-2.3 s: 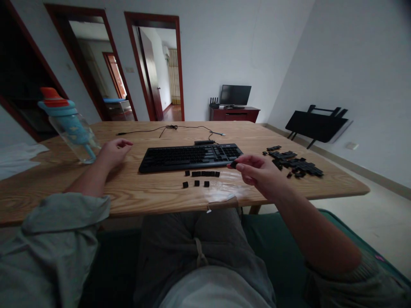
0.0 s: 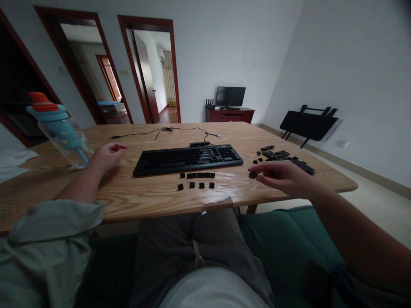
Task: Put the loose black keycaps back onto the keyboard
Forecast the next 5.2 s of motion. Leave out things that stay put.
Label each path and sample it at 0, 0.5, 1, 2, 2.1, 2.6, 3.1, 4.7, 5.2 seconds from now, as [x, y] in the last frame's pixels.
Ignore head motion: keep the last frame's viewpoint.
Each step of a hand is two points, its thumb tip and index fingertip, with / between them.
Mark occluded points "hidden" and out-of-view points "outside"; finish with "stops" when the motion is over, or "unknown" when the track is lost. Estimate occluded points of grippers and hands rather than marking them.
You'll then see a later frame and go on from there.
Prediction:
black keycap: [252, 175] [227, 183] [221, 184] [212, 185] stops
right hand: [256, 178]/[248, 174] [228, 185]/[227, 184] [208, 186]/[208, 186] [216, 189]/[209, 186] [216, 189]/[209, 186] [211, 187]/[207, 184] [202, 187]/[198, 183] [222, 189]/[218, 184] [221, 188]/[216, 185]

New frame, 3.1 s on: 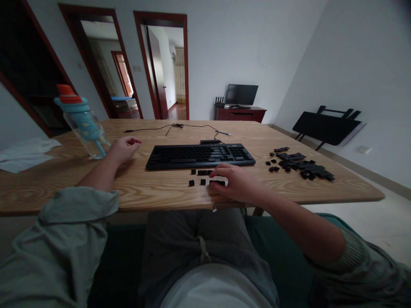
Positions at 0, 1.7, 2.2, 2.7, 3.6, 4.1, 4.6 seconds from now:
right hand: [213, 184]/[209, 180] [234, 188]/[229, 183] [233, 187]/[227, 183] [235, 188]/[230, 184] [223, 238]/[222, 217] stops

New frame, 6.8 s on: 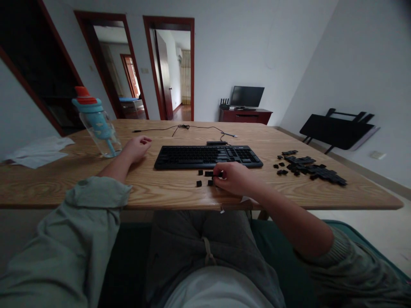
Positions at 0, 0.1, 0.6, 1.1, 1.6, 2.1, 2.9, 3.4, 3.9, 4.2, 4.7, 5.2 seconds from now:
black keycap: [216, 175] [213, 178] [214, 181] stops
right hand: [216, 180]/[215, 178] [215, 180]/[213, 179] [215, 182]/[213, 181] [212, 187]/[208, 186] [214, 181]/[210, 181] [208, 183]/[204, 180] [212, 180]/[213, 183] [214, 174]/[211, 175] [208, 180]/[207, 184] [209, 176]/[208, 178] [201, 183]/[201, 185] [214, 170]/[209, 168]

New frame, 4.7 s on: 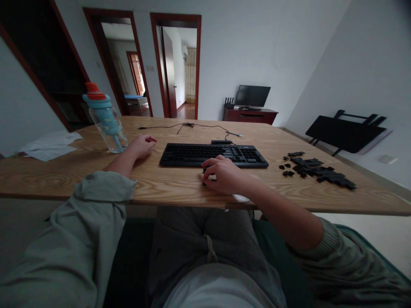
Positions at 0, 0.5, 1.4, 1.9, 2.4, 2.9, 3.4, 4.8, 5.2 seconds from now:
black keycap: [205, 181] [208, 182] [207, 193] [207, 187] [206, 180] [207, 180] hidden [208, 181] [208, 181]
right hand: [206, 181]/[205, 183] [219, 168]/[214, 167] [206, 198]/[206, 195] [205, 205]/[201, 203] [208, 180]/[205, 181] [208, 178]/[208, 182] [208, 182]/[207, 182] [309, 180]/[303, 177] [296, 185]/[292, 186]

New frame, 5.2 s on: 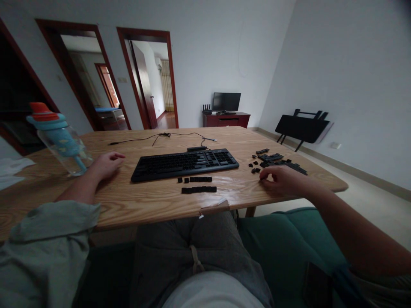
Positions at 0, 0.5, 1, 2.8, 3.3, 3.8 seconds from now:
black keycap: [263, 178] [226, 176] [233, 175] hidden hidden hidden
black keycap: hidden hidden hidden [243, 167] [241, 172] [241, 176]
right hand: [262, 181]/[260, 182] [225, 179]/[222, 174] [234, 176]/[232, 175] [246, 171]/[238, 168] [244, 176]/[233, 172] [243, 179]/[235, 176]

